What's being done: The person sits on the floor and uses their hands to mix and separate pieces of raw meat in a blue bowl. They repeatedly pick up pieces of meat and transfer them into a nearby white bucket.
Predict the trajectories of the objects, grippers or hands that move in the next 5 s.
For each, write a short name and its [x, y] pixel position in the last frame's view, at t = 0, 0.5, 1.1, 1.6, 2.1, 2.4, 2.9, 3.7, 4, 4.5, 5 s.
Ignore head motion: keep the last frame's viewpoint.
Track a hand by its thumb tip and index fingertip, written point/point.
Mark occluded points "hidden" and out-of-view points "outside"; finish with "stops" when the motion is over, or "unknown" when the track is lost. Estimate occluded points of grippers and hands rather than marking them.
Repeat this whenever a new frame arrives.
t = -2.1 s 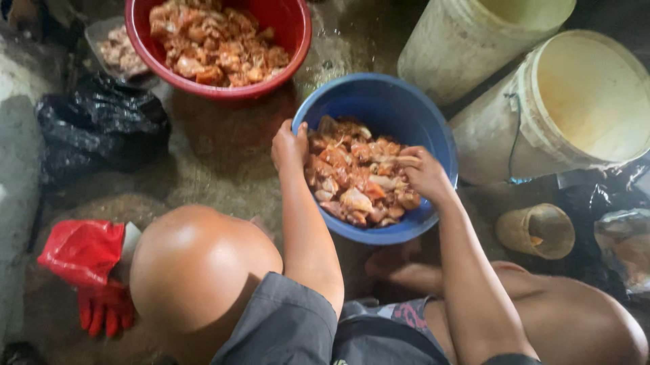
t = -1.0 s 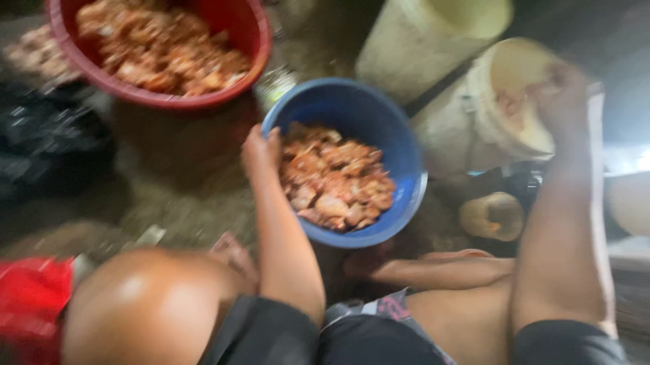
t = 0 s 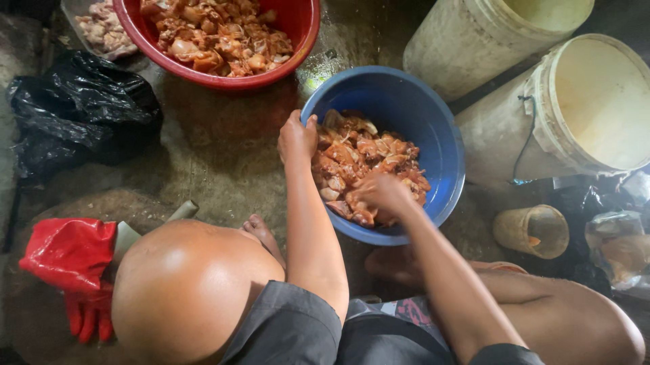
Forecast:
raw meat piece: [363, 195] [600, 93] hidden hidden hidden hidden hidden hidden hidden hidden hidden
raw meat piece: hidden hidden hidden [350, 175] [513, 139] [596, 96] hidden hidden hidden hidden hidden
raw meat piece: hidden hidden hidden hidden hidden hidden [346, 174] [327, 162] [456, 131] hidden hidden
right hand: [355, 195]/[355, 191] [646, 82]/outside [393, 184]/[391, 180] [347, 182]/[350, 182] [542, 149]/[517, 149] [644, 87]/outside [351, 187]/[349, 172] [333, 175]/[330, 156] [470, 137]/[477, 124] [427, 137]/[431, 125] [371, 174]/[362, 171]

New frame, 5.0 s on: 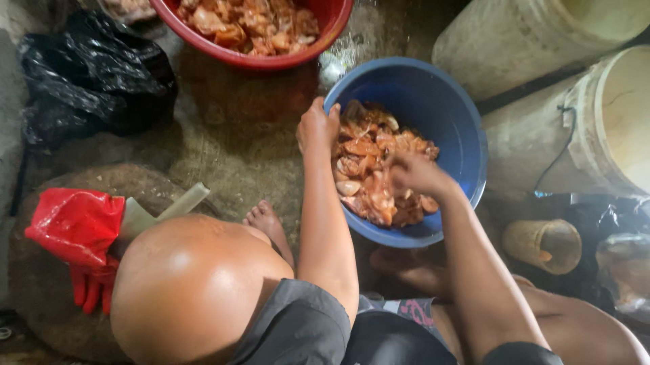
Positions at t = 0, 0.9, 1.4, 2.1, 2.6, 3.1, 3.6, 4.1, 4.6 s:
raw meat piece: [384, 182] [615, 111] hidden hidden hidden hidden hidden hidden hidden
raw meat piece: hidden hidden hidden [401, 173] [541, 153] hidden hidden hidden hidden
raw meat piece: hidden hidden hidden hidden hidden hidden [410, 165] [381, 153] [569, 132]
right hand: [395, 176]/[386, 172] [618, 133]/[620, 118] [383, 215]/[376, 187] [391, 197]/[389, 181] [559, 173]/[542, 162] [425, 166]/[425, 155] [410, 176]/[409, 169] [374, 169]/[375, 159] [582, 146]/[557, 125]

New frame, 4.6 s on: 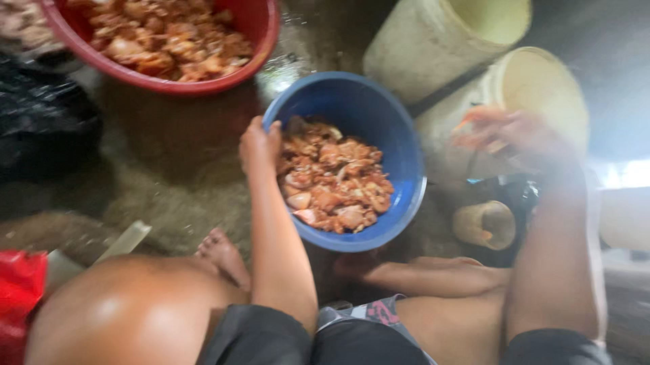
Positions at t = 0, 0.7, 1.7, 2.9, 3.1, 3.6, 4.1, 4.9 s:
raw meat piece: hidden [330, 205] [519, 106] hidden hidden hidden hidden hidden
raw meat piece: hidden hidden hidden hidden hidden [347, 165] [341, 193] hidden
right hand: [493, 135]/[471, 119] [342, 209]/[334, 202] [526, 122]/[520, 118] [378, 181]/[373, 180] [387, 176]/[385, 175] [348, 169]/[349, 161] [346, 203]/[338, 182] [463, 136]/[465, 133]

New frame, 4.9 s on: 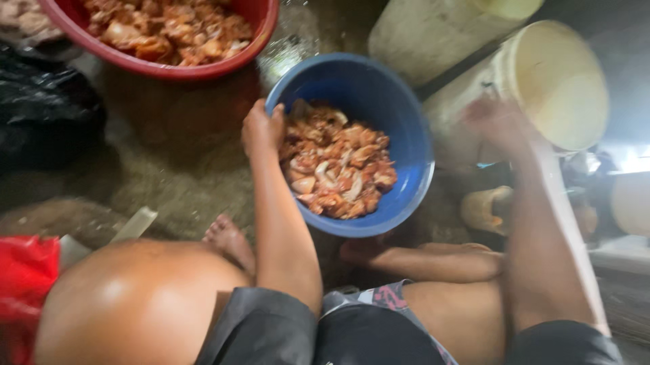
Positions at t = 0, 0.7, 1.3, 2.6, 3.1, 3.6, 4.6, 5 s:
pale raw meat piece: hidden [372, 168] [400, 134] hidden hidden hidden hidden hidden
raw meat piece: hidden hidden hidden hidden hidden [327, 202] [554, 81] hidden
left hand: [279, 106]/[270, 107] [276, 104]/[266, 106] [276, 104]/[268, 104] [273, 104]/[263, 102] [273, 104]/[263, 105] [273, 101]/[263, 101] [275, 104]/[266, 106] [269, 98]/[260, 98]
right hand: [472, 121]/[474, 117] [370, 175]/[369, 169] [425, 147]/[428, 146] [411, 170]/[400, 156] [492, 106]/[501, 85] [319, 200]/[319, 198] [582, 97]/[602, 83] [380, 136]/[378, 159]

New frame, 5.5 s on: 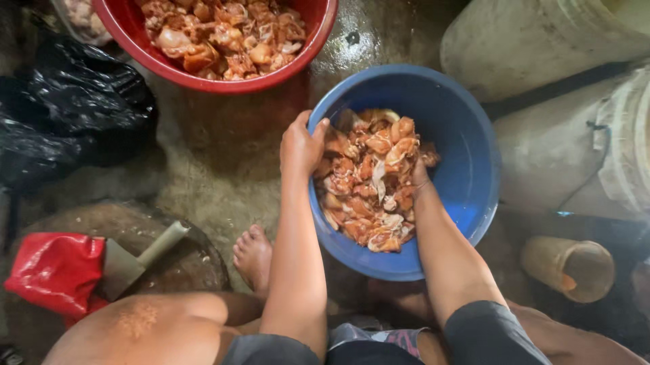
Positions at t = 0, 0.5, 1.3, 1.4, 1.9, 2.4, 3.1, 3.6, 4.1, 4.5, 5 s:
raw meat chunk: hidden [353, 180] [477, 210] [518, 204] outside hidden hidden hidden hidden hidden hidden
raw meat piece with white bone: hidden hidden hidden hidden hidden hidden [401, 166] [366, 174] [546, 161] hidden hidden
left hand: [325, 116]/[316, 110] [327, 121]/[317, 118] [335, 121]/[325, 119] [335, 122]/[327, 119] [334, 124]/[324, 122] [333, 117]/[324, 115] [333, 115]/[324, 113] [332, 119]/[325, 117] [331, 119]/[323, 117] stops
right hand: [411, 134]/[385, 136] [348, 201]/[359, 174] [487, 218]/[481, 190] [531, 215]/[526, 186] outside [367, 190]/[368, 174] [379, 178]/[382, 176] [363, 188]/[367, 182] [585, 146]/[591, 138] outside [390, 192]/[375, 177]

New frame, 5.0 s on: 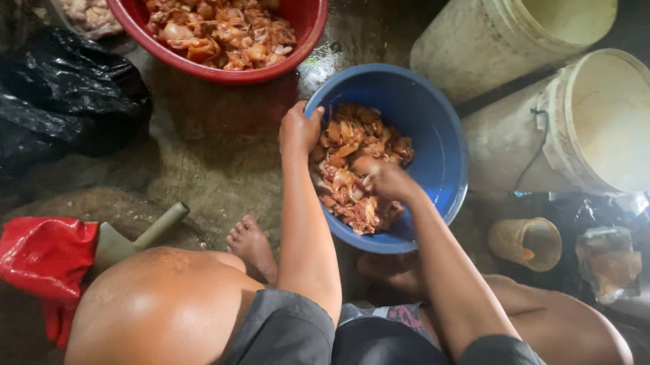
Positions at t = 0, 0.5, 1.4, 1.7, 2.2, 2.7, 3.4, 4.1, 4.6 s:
raw meat piece: hidden hidden [376, 201] [383, 171] [457, 151] hidden hidden hidden hidden
right hand: [373, 181]/[359, 168] [375, 178]/[365, 174] [380, 210]/[377, 201] [379, 187]/[381, 179] [466, 168]/[458, 162] [462, 169]/[462, 151] [431, 194]/[417, 178] [388, 200]/[388, 179] [389, 184]/[388, 179]

